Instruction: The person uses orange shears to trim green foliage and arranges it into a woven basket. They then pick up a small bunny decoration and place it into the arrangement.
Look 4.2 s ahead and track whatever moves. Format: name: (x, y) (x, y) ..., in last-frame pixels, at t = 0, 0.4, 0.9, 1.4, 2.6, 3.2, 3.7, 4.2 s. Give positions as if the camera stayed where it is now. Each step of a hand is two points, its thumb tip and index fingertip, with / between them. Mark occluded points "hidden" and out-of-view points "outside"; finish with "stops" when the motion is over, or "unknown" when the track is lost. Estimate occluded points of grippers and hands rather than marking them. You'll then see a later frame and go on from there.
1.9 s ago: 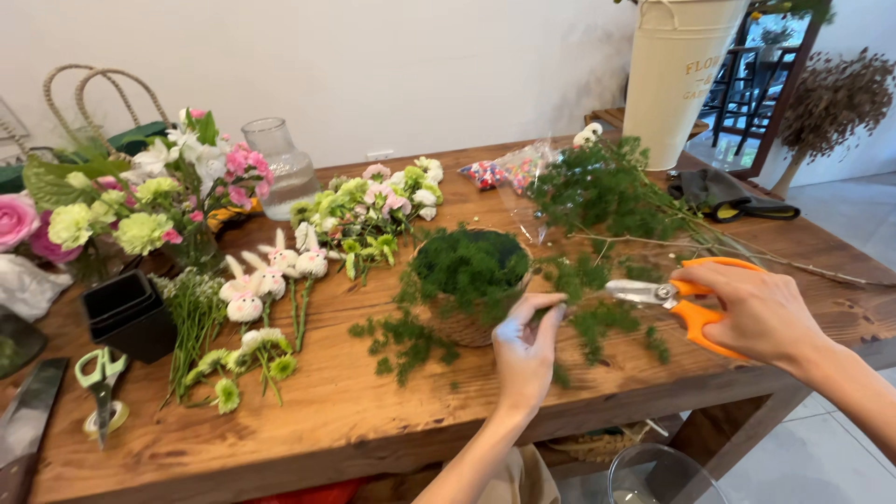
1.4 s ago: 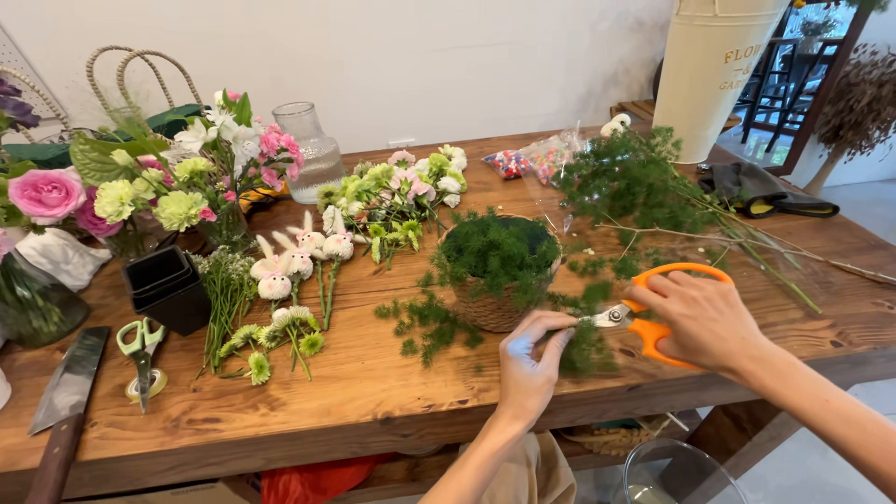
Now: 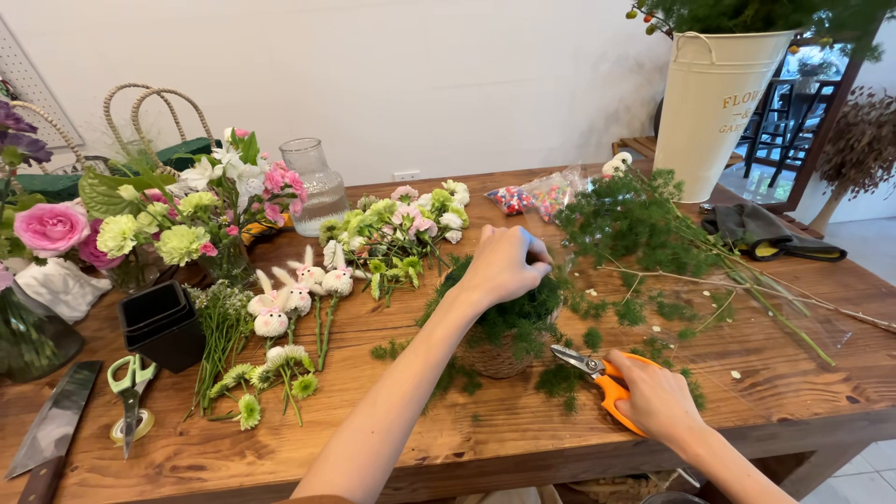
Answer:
orange-handled shears: (605, 378) (606, 374) (716, 340) (685, 382) (687, 274) (684, 299) (712, 316) (760, 331)
thin bare branch: (749, 288) (749, 288) (749, 288) (749, 288) (749, 288) (785, 280) (754, 279) (664, 292)
left hand: (540, 262)/(551, 273) (554, 275)/(557, 277) (571, 361)/(583, 351) (647, 425)/(626, 402) (596, 361)/(609, 344) (635, 289)/(608, 264) (616, 228)/(603, 242) (660, 262)/(673, 241)
right hand: (628, 398)/(618, 372) (626, 393)/(616, 367) (679, 346)/(700, 353) (653, 386)/(664, 394) (679, 281)/(687, 264) (685, 312)/(685, 288) (725, 341)/(715, 303) (733, 346)/(743, 323)

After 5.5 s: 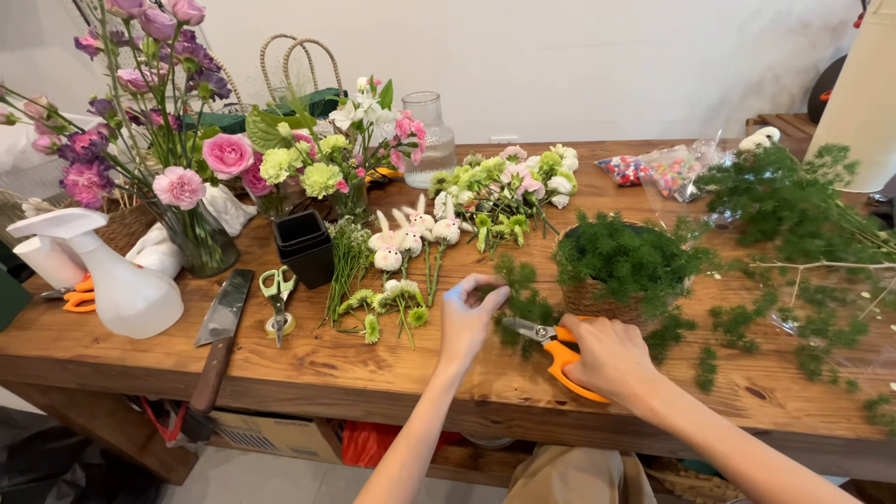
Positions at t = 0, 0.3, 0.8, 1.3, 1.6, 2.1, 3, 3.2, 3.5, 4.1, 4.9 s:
orange-handled shears: (557, 346) (566, 341) (561, 332) (554, 333) (554, 329) (577, 336) (583, 366) (584, 366) (582, 365) (626, 384) (672, 353)
small green fern sprig: (515, 277) (492, 250) (506, 267) (515, 277) (516, 271) (520, 283) (681, 215) (677, 223) (676, 229) hidden hidden
small green fern sprig: hidden hidden hidden hidden hidden hidden hidden hidden hidden (543, 313) (575, 304)
left hand: (510, 292)/(505, 283) (474, 265)/(478, 256) (484, 280)/(490, 274) (492, 288)/(496, 283) (491, 292)/(489, 285) (488, 278)/(497, 292) (676, 221)/(669, 220) (662, 230)/(657, 230) (655, 234)/(655, 236) (491, 276)/(498, 270) (565, 318)/(569, 317)
right hand: (579, 369)/(569, 327) (572, 359)/(573, 325) (529, 340)/(545, 340) (523, 338)/(530, 343) (524, 338)/(536, 340) (545, 347)/(576, 348) (564, 385)/(588, 357) (563, 382)/(584, 356) (564, 383)/(587, 355) (608, 401)/(621, 372) (645, 361)/(675, 352)

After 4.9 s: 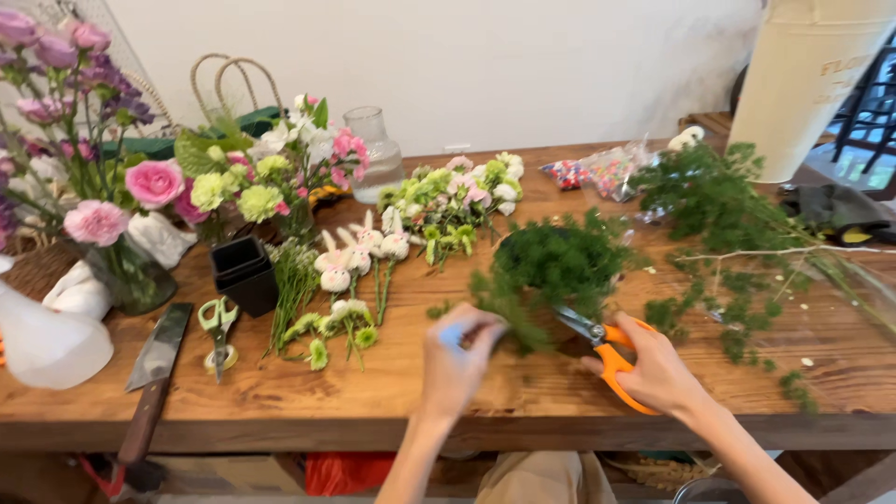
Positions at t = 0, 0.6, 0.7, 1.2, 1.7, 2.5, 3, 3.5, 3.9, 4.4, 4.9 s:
orange-handled shears: (609, 349) (755, 299) (747, 298) (721, 281) (668, 242) (672, 263) (799, 320) (726, 364) (648, 398) (604, 392) (601, 391)
small green fern sprig: (512, 311) (671, 294) (678, 290) (670, 279) (626, 242) (618, 256) hidden hidden hidden hidden hidden
small green fern sprig: hidden hidden hidden hidden hidden hidden hidden (449, 317) (449, 317) (418, 294) (420, 332)
left hand: (503, 325)/(506, 324) (652, 306)/(651, 313) (655, 304)/(651, 312) (650, 294)/(652, 291) (635, 334)/(643, 320) (601, 340)/(610, 331) (472, 331)/(478, 325) (442, 327)/(445, 334) (505, 351)/(478, 329) (415, 310)/(412, 315) (410, 322)/(402, 320)
right hand: (586, 359)/(613, 347) (695, 296)/(721, 292) (689, 297)/(715, 292) (669, 279)/(695, 273) (637, 240)/(652, 241) (641, 250)/(648, 248) (754, 315)/(754, 312) (689, 374)/(708, 372) (625, 415)/(649, 409) (581, 410)/(607, 402) (577, 409)/(604, 397)

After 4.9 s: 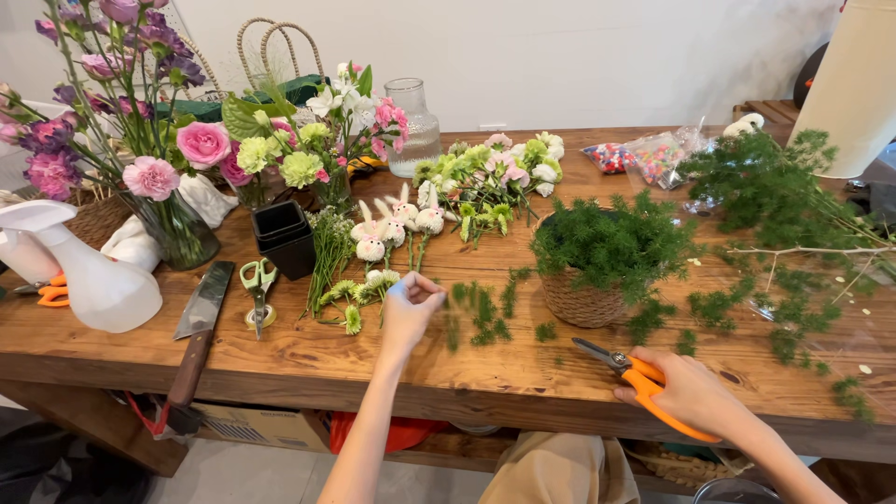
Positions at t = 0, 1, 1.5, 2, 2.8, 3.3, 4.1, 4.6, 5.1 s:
orange-handled shears: (637, 378) (638, 377) (641, 379) (639, 378) (532, 338) (578, 359) (599, 370) (599, 368) (683, 390)
small green fern sprig: (456, 305) (448, 292) (522, 203) (527, 202) (476, 249) (509, 218) (556, 228) (558, 228) (552, 231)
left hand: (446, 295)/(439, 292) (451, 287)/(452, 284) (517, 208)/(515, 215) (517, 216)/(510, 219) (475, 256)/(468, 268) (508, 232)/(514, 238) (547, 225)/(536, 229) (540, 227)/(542, 231) (523, 224)/(524, 216)
right hand: (611, 393)/(639, 384) (615, 393)/(628, 361) (615, 392)/(632, 380) (615, 388)/(636, 381) (526, 290)/(506, 343) (559, 318)/(550, 363) (584, 328)/(573, 373) (582, 329)/(572, 372) (662, 383)/(653, 393)

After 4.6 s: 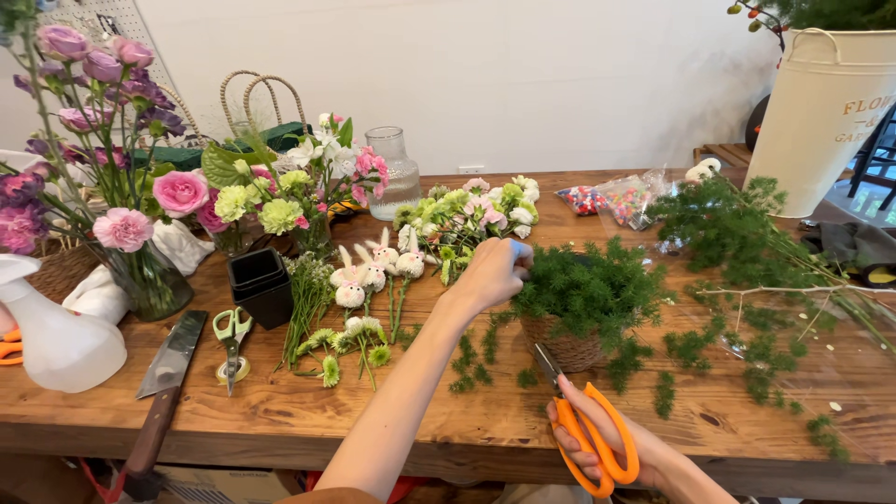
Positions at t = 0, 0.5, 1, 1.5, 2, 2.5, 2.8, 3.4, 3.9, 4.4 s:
orange-handled shears: (578, 417) (663, 438) (777, 414) (857, 403) (734, 380) (847, 382) (859, 384) (848, 389) (831, 371) (803, 372)
small green fern sprig: hidden (688, 350) (688, 350) (688, 350) (688, 350) (688, 350) (688, 350) (708, 343) (751, 360) (750, 362)
left hand: (515, 274)/(516, 278) (496, 273)/(497, 264) (565, 353)/(496, 291) (426, 339)/(436, 330) (475, 377)/(480, 377) (594, 404)/(602, 395) (662, 381)/(686, 370) (695, 354)/(698, 350) (728, 353)/(727, 343) (722, 348)/(724, 346)
right hand: (560, 377)/(551, 423) (641, 432)/(633, 442) (738, 382)/(747, 412) (832, 404)/(859, 402) (716, 389)/(716, 381) (803, 366)/(822, 369) (818, 373)/(825, 371) (810, 373)/(805, 368) (803, 376)/(808, 374) (779, 383)/(784, 376)

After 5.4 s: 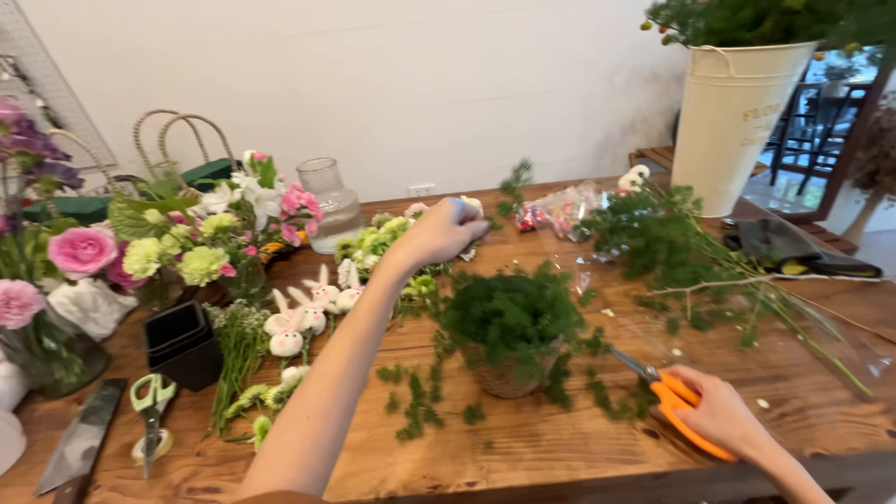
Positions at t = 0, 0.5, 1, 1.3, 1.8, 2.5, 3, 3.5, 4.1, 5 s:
orange-handled shears: (669, 395) (662, 404) (664, 408) (663, 409) (693, 392) (718, 370) (698, 376) (702, 367) (707, 373) (640, 315)
small green fern sprig: (514, 186) (500, 263) stops
large bushy fern branch: (655, 238) (655, 238) (655, 238) (655, 238) (655, 238) (655, 238) (675, 245) (701, 174) (697, 220) (647, 266)
left hand: (488, 224)/(472, 244) (471, 276)/(461, 283) (462, 282)/(463, 288) (463, 285)/(456, 286) (463, 201)/(457, 207) (616, 215)/(613, 210) (617, 247)/(613, 242) (675, 145)/(645, 148) (655, 190)/(648, 201) (600, 238)/(607, 241)
right hand: (664, 410)/(660, 379) (657, 423)/(661, 389) (672, 430)/(665, 391) (672, 432)/(663, 393) (669, 403)/(677, 380) (686, 365)/(699, 345) (669, 375)/(685, 357) (672, 367)/(689, 351) (683, 376)/(698, 349) (628, 275)/(610, 303)

